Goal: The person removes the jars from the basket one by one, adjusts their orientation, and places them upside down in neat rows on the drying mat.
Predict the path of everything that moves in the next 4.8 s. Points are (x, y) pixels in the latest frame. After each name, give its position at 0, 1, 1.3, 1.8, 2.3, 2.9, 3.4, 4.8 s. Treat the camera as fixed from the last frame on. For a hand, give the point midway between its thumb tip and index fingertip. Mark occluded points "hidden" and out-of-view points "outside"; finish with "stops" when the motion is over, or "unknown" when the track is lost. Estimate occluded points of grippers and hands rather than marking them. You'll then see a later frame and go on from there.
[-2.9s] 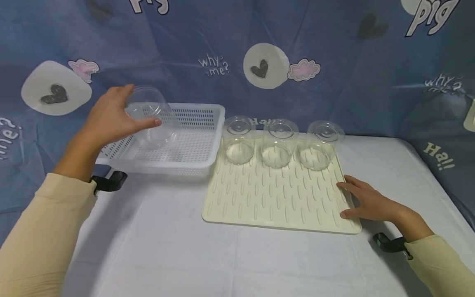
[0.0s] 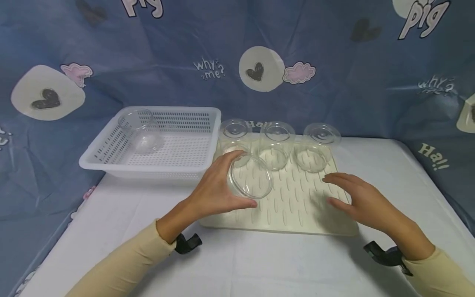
clear plastic jar: (239, 179) (248, 186) (247, 187) (246, 189) (244, 186) (244, 185) (256, 176) (236, 164)
left hand: (245, 177) (257, 187) (257, 190) (244, 191) (225, 188) (226, 185) (238, 170) (225, 156)
right hand: (319, 190) (251, 180) (251, 183) (258, 183) (269, 179) (269, 177) (281, 176) (334, 190)

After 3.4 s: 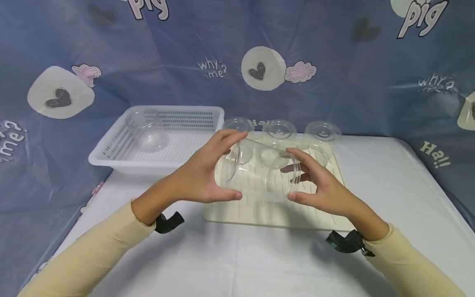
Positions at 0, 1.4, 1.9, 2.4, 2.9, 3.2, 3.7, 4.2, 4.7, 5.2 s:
clear plastic jar: (257, 171) (238, 158) (234, 157) (236, 156) (262, 162) (275, 165) (294, 170) (308, 175) (310, 177) (314, 177)
left hand: (240, 165) (228, 151) (227, 152) (232, 150) (264, 155) (278, 155) (297, 160) (313, 167) (319, 169) (322, 171)
right hand: (282, 171) (334, 188) stops

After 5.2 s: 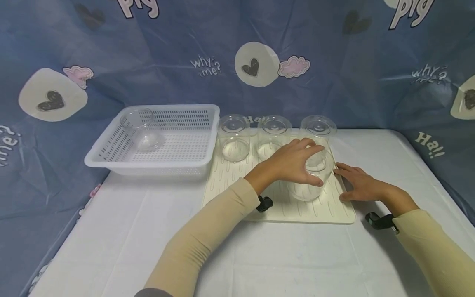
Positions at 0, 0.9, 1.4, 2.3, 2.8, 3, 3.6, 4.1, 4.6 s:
left hand: (318, 166) (317, 168) (317, 168) (252, 143) (197, 90) (167, 80) (124, 105) (124, 121) (129, 122)

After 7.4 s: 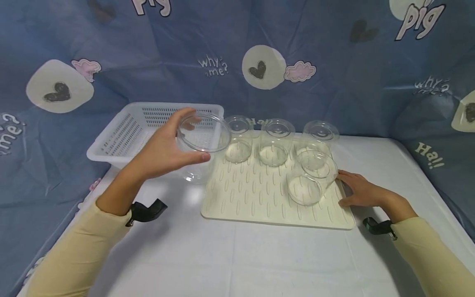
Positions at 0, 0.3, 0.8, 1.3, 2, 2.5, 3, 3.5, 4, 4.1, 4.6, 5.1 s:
clear plastic jar: (200, 147) (221, 167) (229, 178) (231, 178) (238, 178) (238, 178) (238, 179) (236, 180) (231, 183) (231, 183) (232, 183) (239, 184)
left hand: (199, 132) (223, 156) (236, 172) (238, 171) (250, 174) (252, 176) (248, 175) (232, 183) (215, 192) (215, 191) (213, 181) (227, 176)
right hand: (330, 189) (331, 190) (330, 189) (351, 158) (276, 162) (248, 170) (243, 169) (248, 169) (252, 173) (251, 173) (254, 184) (248, 192)

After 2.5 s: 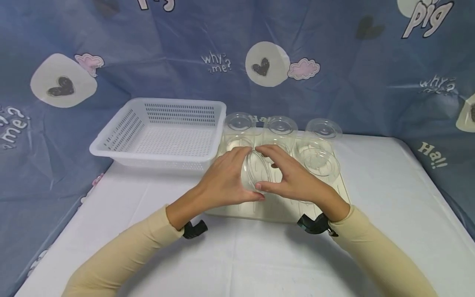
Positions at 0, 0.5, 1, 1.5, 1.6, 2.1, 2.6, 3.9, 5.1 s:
clear plastic jar: (240, 176) (240, 176) (238, 177) (234, 181) (233, 180) (235, 180) (241, 182) (233, 168) (227, 162)
left hand: (254, 173) (251, 173) (234, 180) (218, 189) (218, 188) (216, 178) (230, 173) (226, 160) (221, 154)
right hand: (251, 167) (246, 167) (251, 166) (254, 171) (254, 171) (256, 182) (250, 190) (284, 224) (328, 180)

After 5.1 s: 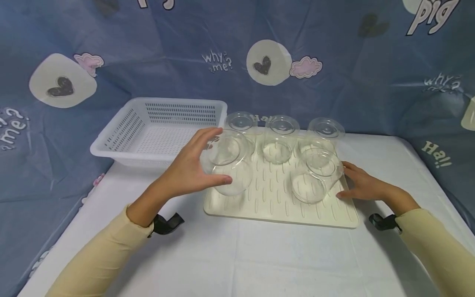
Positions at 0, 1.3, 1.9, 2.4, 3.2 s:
clear plastic jar: (228, 163) (234, 168) (235, 167) (238, 165) (239, 166)
left hand: (223, 154) (231, 161) (232, 157) (235, 157) (236, 160)

